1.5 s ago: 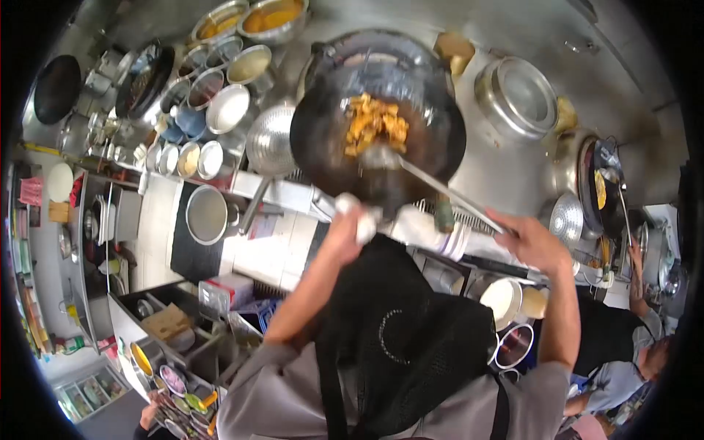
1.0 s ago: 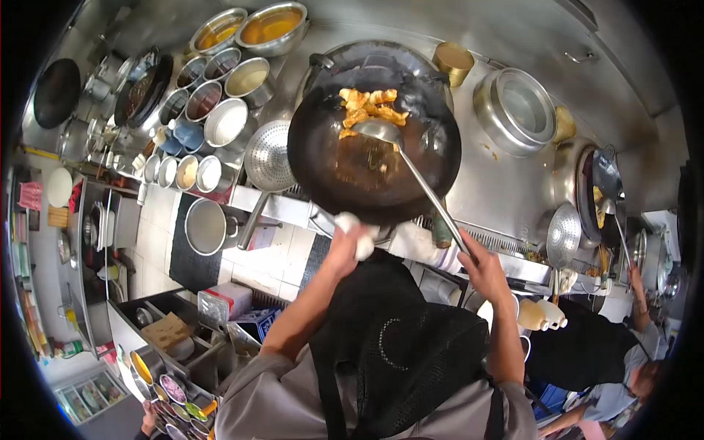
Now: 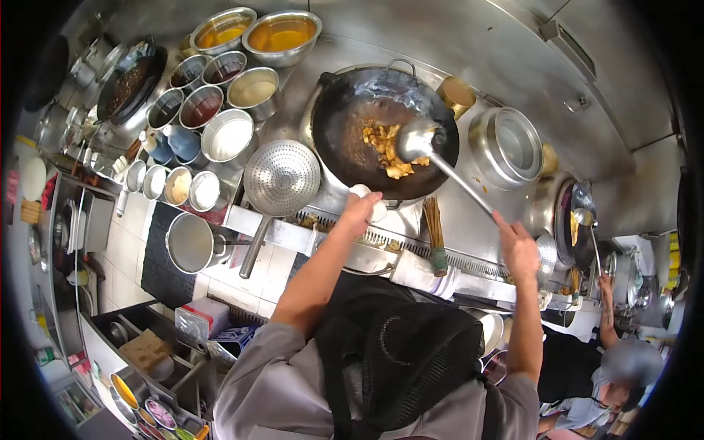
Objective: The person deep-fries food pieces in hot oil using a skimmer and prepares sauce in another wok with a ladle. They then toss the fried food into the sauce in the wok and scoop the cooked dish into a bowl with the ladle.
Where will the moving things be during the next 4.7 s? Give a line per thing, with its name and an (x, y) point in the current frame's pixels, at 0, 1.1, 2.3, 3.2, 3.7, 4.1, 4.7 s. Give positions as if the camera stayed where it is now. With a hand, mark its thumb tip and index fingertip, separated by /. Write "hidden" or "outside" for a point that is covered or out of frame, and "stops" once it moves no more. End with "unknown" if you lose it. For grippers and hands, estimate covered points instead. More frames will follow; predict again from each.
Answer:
black wok: (384, 134) (409, 182) (396, 188) (363, 187) (364, 165) (360, 146) (365, 142)
long-handled metal ladle: (453, 175) (436, 214) (446, 189) (381, 217) (404, 206) (410, 229) (404, 175)
white cloth: (368, 202) (379, 234) (367, 244) (340, 254) (343, 228) (320, 220) (317, 223)
golden fried food pieces: (389, 148) (395, 163) (381, 158) (351, 153) (385, 133) (381, 172) (387, 89)
left hand: (376, 190)/(376, 189) (386, 225)/(387, 227) (376, 229)/(378, 228) (352, 237)/(348, 233) (351, 213)/(350, 215) (331, 219)/(323, 201) (324, 217)/(315, 197)
right hand: (508, 235)/(497, 211) (481, 268)/(478, 246) (450, 277)/(461, 254) (404, 235)/(402, 254) (417, 254)/(414, 254) (433, 263)/(429, 259) (419, 255)/(411, 225)

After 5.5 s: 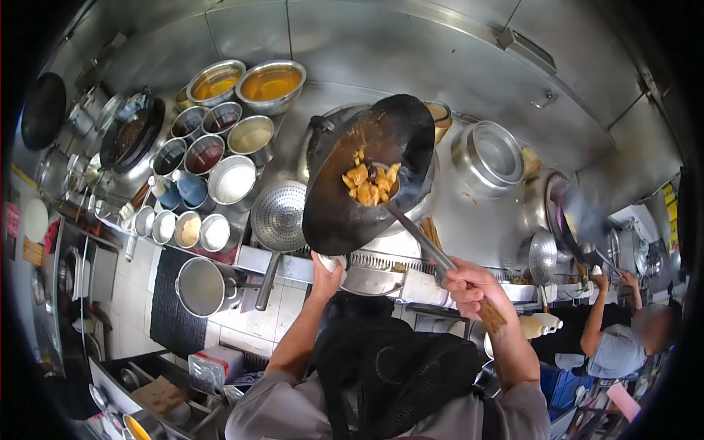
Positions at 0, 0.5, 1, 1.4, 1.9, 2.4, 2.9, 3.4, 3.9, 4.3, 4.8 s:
black wok: (368, 173) (341, 177) (342, 171) (353, 168) (358, 169) (365, 161) (360, 171) (360, 171) (360, 171) hidden hidden
long-handled metal ladle: (421, 239) (412, 209) (401, 247) (421, 182) (404, 245) (412, 188) (401, 204) (377, 211) (271, 341) outside outside
white cloth: (330, 262) (329, 247) (327, 262) (327, 253) (332, 252) (332, 232) (315, 232) (302, 267) (301, 289) hidden hidden
golden fried food pieces: (372, 184) (379, 134) (366, 198) (375, 106) (370, 198) (369, 122) (347, 161) (301, 189) (209, 393) outside outside
left hand: (338, 258)/(320, 242) (334, 238)/(327, 230) (333, 256)/(317, 240) (332, 245)/(317, 229) (338, 247)/(323, 231) (336, 224)/(325, 211) (315, 225)/(296, 231) (306, 270)/(288, 262) (315, 308)/(289, 307) outside outside
right hand: (453, 268)/(441, 261) (444, 282)/(431, 257) (428, 277)/(421, 270) (460, 246)/(441, 223) (434, 277)/(423, 266) (450, 243)/(435, 224) (445, 244)/(428, 229) (434, 234)/(413, 221) (337, 330)/(310, 322) outside outside

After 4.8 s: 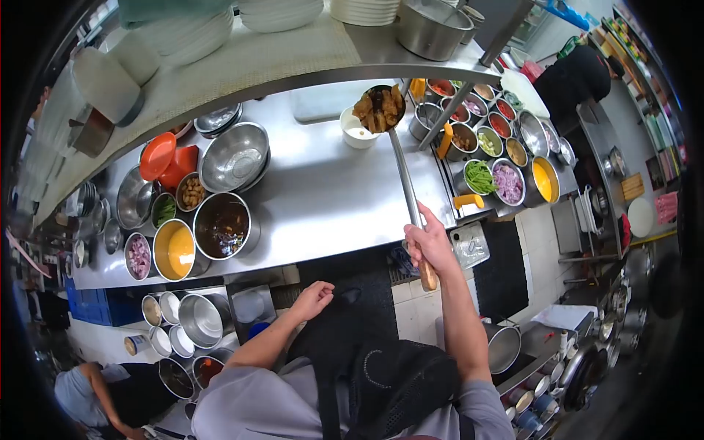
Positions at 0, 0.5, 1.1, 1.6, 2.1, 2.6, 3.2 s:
long-handled metal ladle: (404, 176) (394, 174) (405, 163) (398, 174) (386, 170) stops
golden fried food pieces: (380, 110) (365, 124) stops
left hand: (332, 294)/(332, 284) (334, 288)/(334, 279) (341, 281)/(342, 274) (350, 274)/(352, 266) (376, 210)/(378, 208) (391, 162)/(389, 163) (384, 162)/(382, 162)

